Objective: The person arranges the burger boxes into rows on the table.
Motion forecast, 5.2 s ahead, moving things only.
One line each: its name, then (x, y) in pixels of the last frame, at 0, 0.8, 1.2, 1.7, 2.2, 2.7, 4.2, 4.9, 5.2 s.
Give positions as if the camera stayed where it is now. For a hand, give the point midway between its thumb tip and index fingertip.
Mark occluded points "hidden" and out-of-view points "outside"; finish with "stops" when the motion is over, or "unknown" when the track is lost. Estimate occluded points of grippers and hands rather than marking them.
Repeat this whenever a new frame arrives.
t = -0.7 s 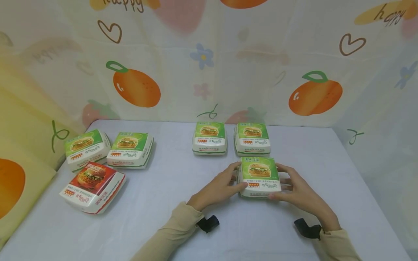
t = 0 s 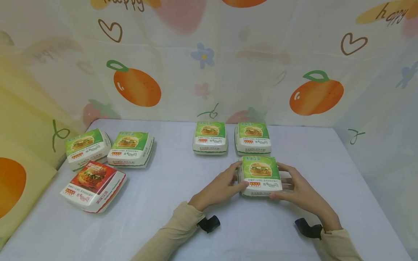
left hand: (241, 171) (242, 171) (242, 171) (241, 170) (241, 171) (234, 167) (179, 151) (151, 140) (143, 139)
right hand: (268, 177) (269, 177) (269, 177) (270, 177) (272, 178) (276, 172) (224, 166) (196, 165) (185, 163)

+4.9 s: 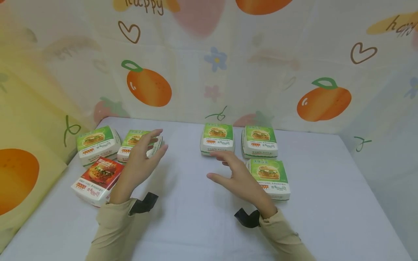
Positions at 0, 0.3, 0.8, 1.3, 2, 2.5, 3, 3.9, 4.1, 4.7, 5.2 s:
green and white burger box: (140, 147) (140, 147) (140, 147) (140, 147) (140, 147) (141, 147) (144, 147) (160, 144) (162, 144) (170, 142) (173, 140)
left hand: (162, 139) (154, 137) (142, 137) (133, 137) (127, 141) (129, 146) (133, 148) (146, 148) (148, 148) (154, 147) (158, 145)
right hand: (206, 164) (195, 162) (181, 160) (167, 157) (156, 157) (151, 157) (152, 156) (169, 150) (171, 150) (177, 150) (180, 148)

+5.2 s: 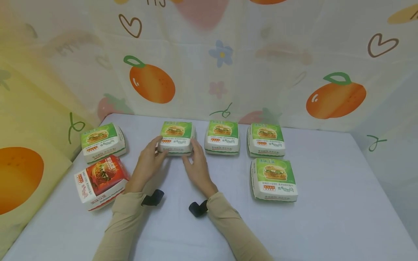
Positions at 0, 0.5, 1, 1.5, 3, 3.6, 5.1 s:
left hand: (161, 143) (162, 143) (163, 143) (163, 143) (164, 143) (162, 142) (132, 141)
right hand: (184, 147) (185, 146) (185, 145) (186, 145) (186, 145) (184, 144) (164, 154)

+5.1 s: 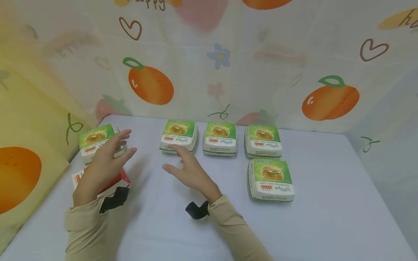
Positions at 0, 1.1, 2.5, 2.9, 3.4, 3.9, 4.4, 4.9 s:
red and white burger box: (101, 183) (101, 183) (120, 182) (124, 181) (133, 178) (140, 176) (146, 178) (157, 179)
left hand: (131, 141) (94, 156) (112, 169) (114, 169) (122, 167) (127, 167) (133, 170) (144, 171)
right hand: (162, 155) (138, 176) (135, 181) (138, 180) (144, 177) (151, 175) (157, 176) (168, 177)

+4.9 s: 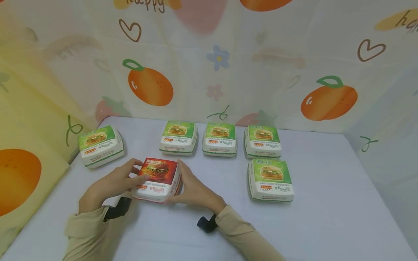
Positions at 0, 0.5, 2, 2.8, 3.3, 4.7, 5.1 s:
red and white burger box: (157, 180) (165, 181) (197, 179) (206, 178) (209, 177) (217, 176) (217, 176)
left hand: (144, 172) (152, 173) (182, 172) (189, 173) (191, 175) (198, 177) (198, 177)
right hand: (168, 178) (176, 179) (209, 179) (216, 178) (219, 176) (228, 175) (227, 175)

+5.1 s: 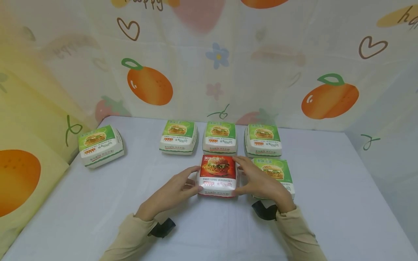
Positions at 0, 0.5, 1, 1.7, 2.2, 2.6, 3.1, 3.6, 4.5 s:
left hand: (198, 177) (199, 177) (194, 174) (176, 166) (158, 158) (145, 151) (126, 146) (111, 145) (89, 146)
right hand: (227, 174) (228, 174) (228, 173) (220, 167) (199, 169) (182, 168) (163, 167) (148, 168) (134, 165)

